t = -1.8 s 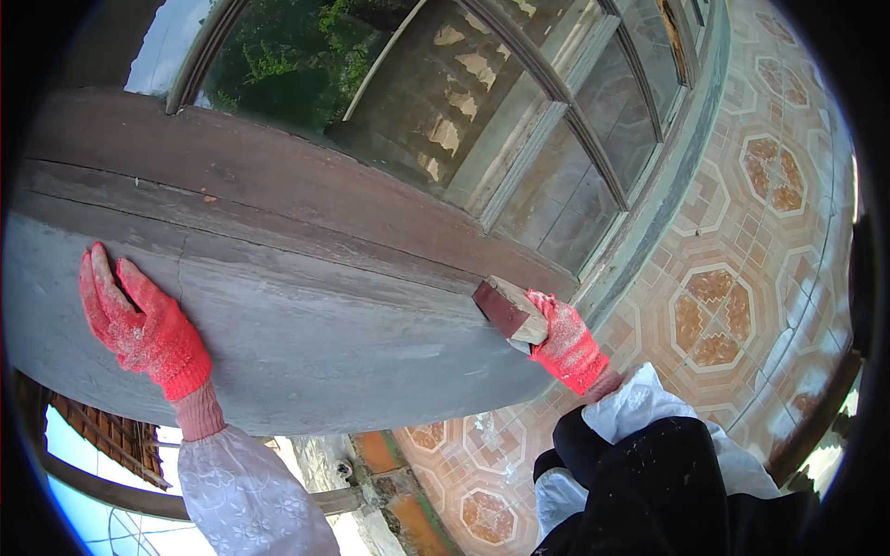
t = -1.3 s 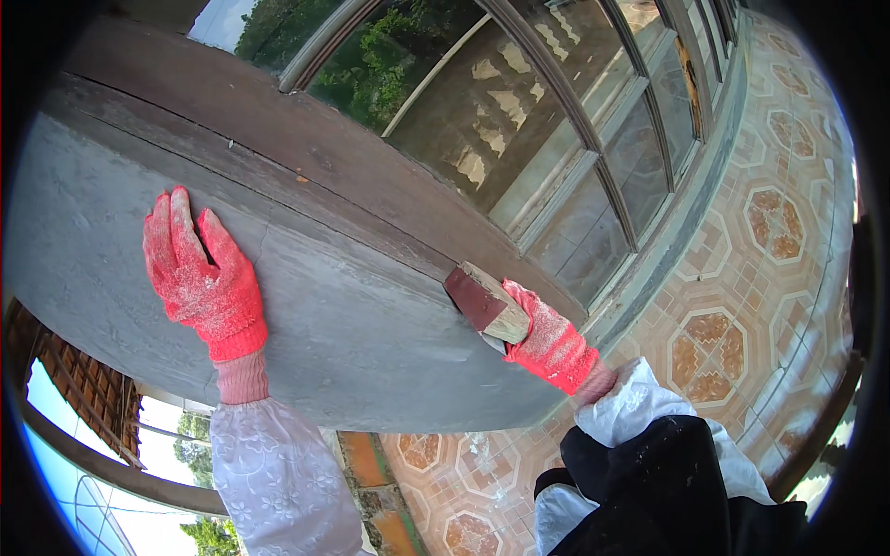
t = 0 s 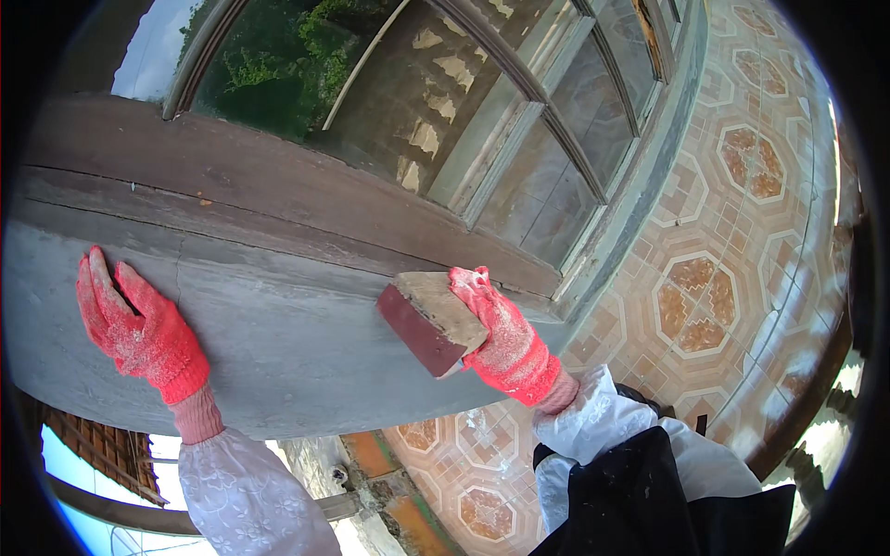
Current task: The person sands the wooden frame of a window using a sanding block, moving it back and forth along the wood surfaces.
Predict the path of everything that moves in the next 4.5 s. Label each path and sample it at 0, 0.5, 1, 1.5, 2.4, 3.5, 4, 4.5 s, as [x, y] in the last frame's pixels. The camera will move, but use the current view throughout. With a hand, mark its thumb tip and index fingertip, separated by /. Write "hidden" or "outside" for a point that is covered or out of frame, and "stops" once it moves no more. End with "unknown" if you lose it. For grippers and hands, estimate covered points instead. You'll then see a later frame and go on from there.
wooden sanding block with red sandpaper: [431, 322] [510, 314] [392, 283] [267, 218] [234, 220] [405, 272] [441, 275] [293, 231]
left hand: [119, 263]/[99, 245] [106, 265]/[86, 249] [135, 261]/[104, 246] [148, 254]/[114, 238] unknown
right hand: [462, 351]/[457, 285] [508, 357]/[513, 297] [432, 329]/[413, 255] [338, 313]/[316, 200] [314, 309]/[289, 194] [419, 325]/[415, 238] [452, 308]/[456, 232] [325, 279]/[300, 182]

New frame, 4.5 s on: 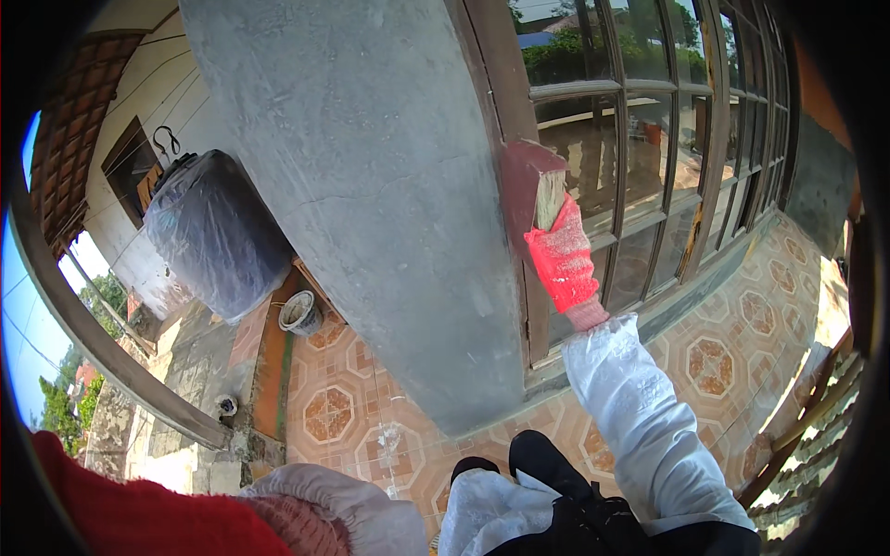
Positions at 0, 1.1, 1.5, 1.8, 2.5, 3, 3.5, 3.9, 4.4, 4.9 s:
wooden sanding block with red sandpaper: [534, 195] [508, 177] [503, 126] [529, 282] [501, 154] [498, 145] [511, 219] [521, 259] [523, 284] [514, 285]
left hand: [171, 488]/[130, 483] [388, 505]/[323, 509] [468, 447]/[457, 432] [455, 455]/[448, 445] [428, 240]/[413, 209] [417, 162]/[403, 130] [410, 160]/[397, 129] [409, 156]/[396, 124] [408, 153]/[395, 120] [399, 151]/[387, 120]
right hand: [527, 223]/[555, 183] [506, 225]/[536, 184] [499, 190]/[534, 141] [519, 308]/[544, 268] [496, 213]/[530, 165] [491, 209]/[526, 155] [507, 260]/[535, 210] [506, 287]/[534, 240] [510, 314]/[535, 270] [506, 324]/[533, 279]

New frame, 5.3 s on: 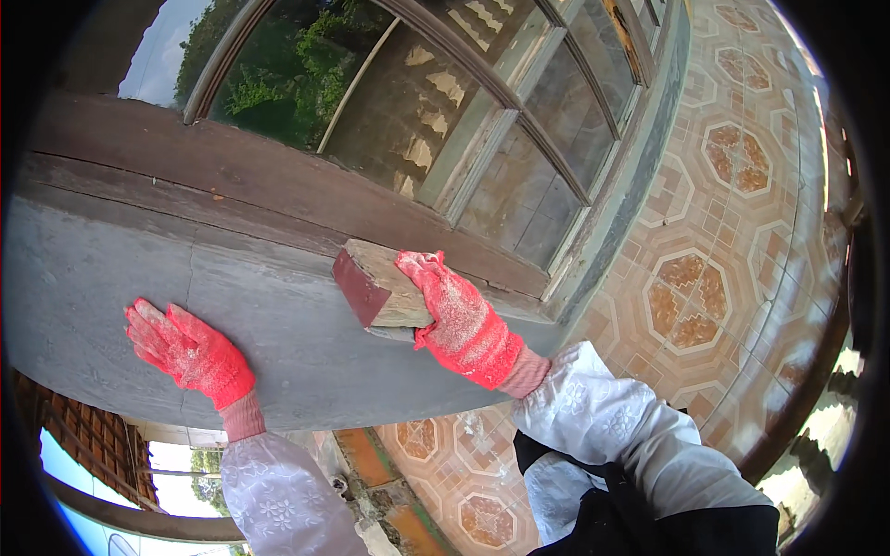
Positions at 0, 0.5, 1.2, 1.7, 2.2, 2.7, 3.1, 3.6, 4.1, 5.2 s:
wooden sanding block with red sandpaper: [380, 288] [437, 307] [535, 310] [482, 325] [510, 311] [492, 327] [485, 312] [498, 315] [525, 315] [523, 318]
right hand: [429, 340]/[412, 267] [477, 346]/[466, 286] [543, 337]/[546, 300] [512, 361]/[505, 311] [524, 338]/[523, 295] [517, 344]/[514, 303] [518, 341]/[513, 297] [517, 343]/[516, 299] [532, 345]/[531, 301] [530, 340]/[535, 301]

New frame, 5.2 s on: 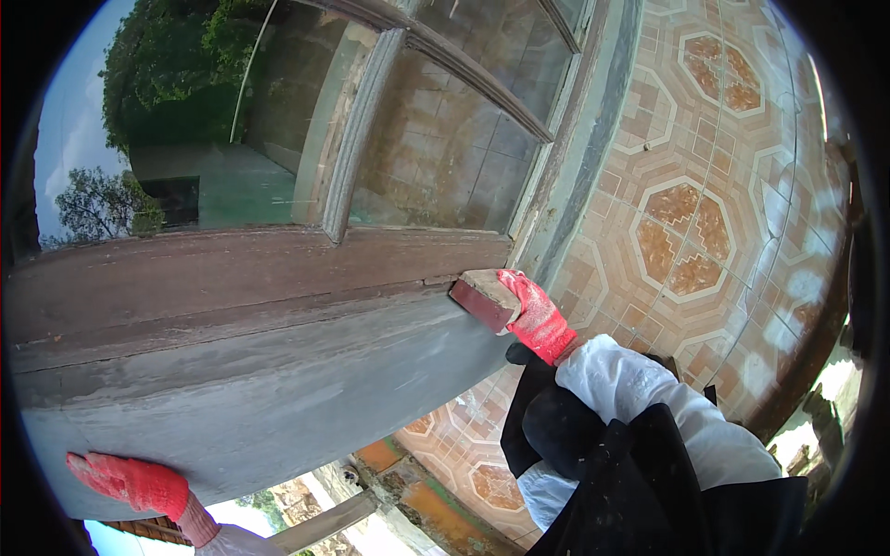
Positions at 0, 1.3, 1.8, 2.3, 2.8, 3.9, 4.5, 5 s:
wooden sanding block with red sandpaper: [485, 300] [471, 325] [505, 292] [483, 303] [495, 300] [513, 297] [408, 309] [370, 320]
left hand: [92, 455]/[69, 452] [91, 457]/[70, 451] [89, 461]/[68, 455] [89, 457]/[67, 450] [89, 462]/[67, 455] [96, 460]/[72, 457] [97, 443]/[72, 443] [109, 422]/[82, 426]
right hand: [499, 325]/[496, 278] [500, 339]/[490, 295] [514, 324]/[512, 281] [507, 335]/[504, 290] [509, 324]/[504, 282] [521, 312]/[519, 284] [433, 346]/[420, 283] [406, 356]/[396, 284]

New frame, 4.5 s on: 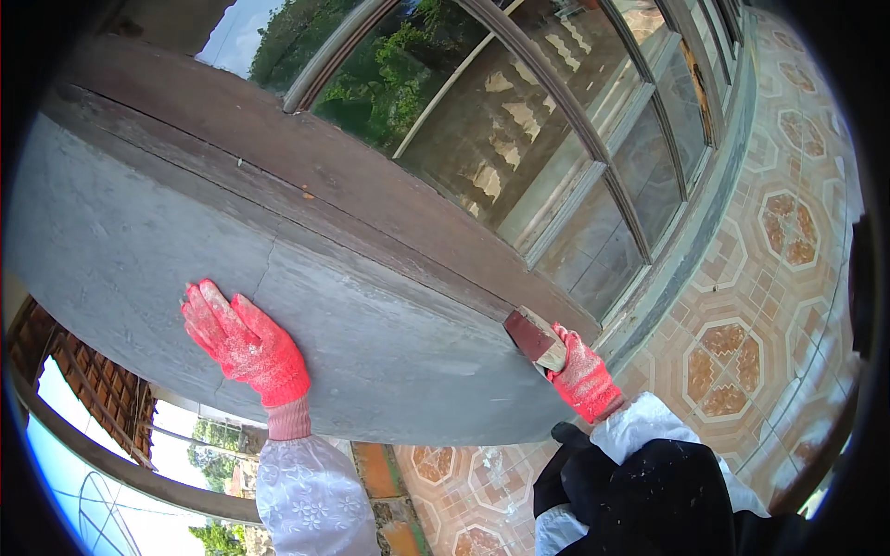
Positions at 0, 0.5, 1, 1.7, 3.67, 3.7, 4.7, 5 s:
wooden sanding block with red sandpaper: [535, 341] [513, 336] [418, 272] [343, 216] [535, 353] [524, 350] [539, 352] [399, 316]
left hand: [233, 302]/[201, 283] [255, 297]/[222, 280] [393, 450]/[353, 443] [436, 476]/[402, 460] [428, 470]/[409, 442] [425, 469]/[407, 441] [315, 411]/[299, 375] [233, 306]/[198, 293]
right hand: [540, 372]/[551, 325] [527, 368]/[541, 318] [434, 305]/[432, 240] [375, 261]/[380, 194] [523, 384]/[537, 329] [511, 381]/[525, 322] [526, 390]/[545, 335] [427, 361]/[427, 294]

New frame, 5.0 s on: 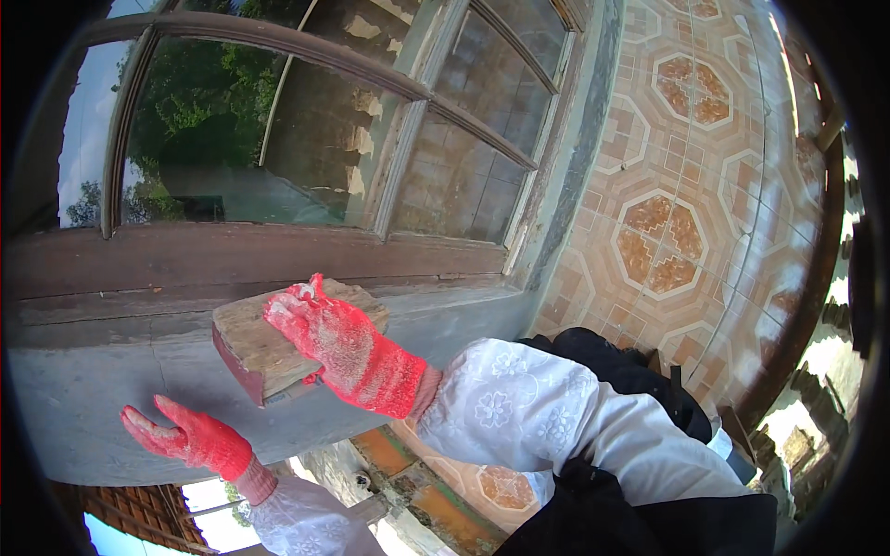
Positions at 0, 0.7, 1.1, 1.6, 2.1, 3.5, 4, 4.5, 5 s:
wooden sanding block with red sandpaper: [278, 341] [375, 308] [271, 321] [239, 323] [308, 322] [505, 297] [509, 293] [504, 297] [518, 312]
left hand: [157, 402]/[131, 406] [149, 380]/[122, 380] [153, 374]/[125, 374] stops
right hand: [325, 365]/[289, 312] [391, 345]/[373, 284] [317, 353]/[288, 287] [289, 351]/[255, 287] [365, 343]/[329, 288] [513, 317]/[509, 286] [506, 309]/[505, 285] [513, 305]/[512, 290] [517, 324]/[518, 297]

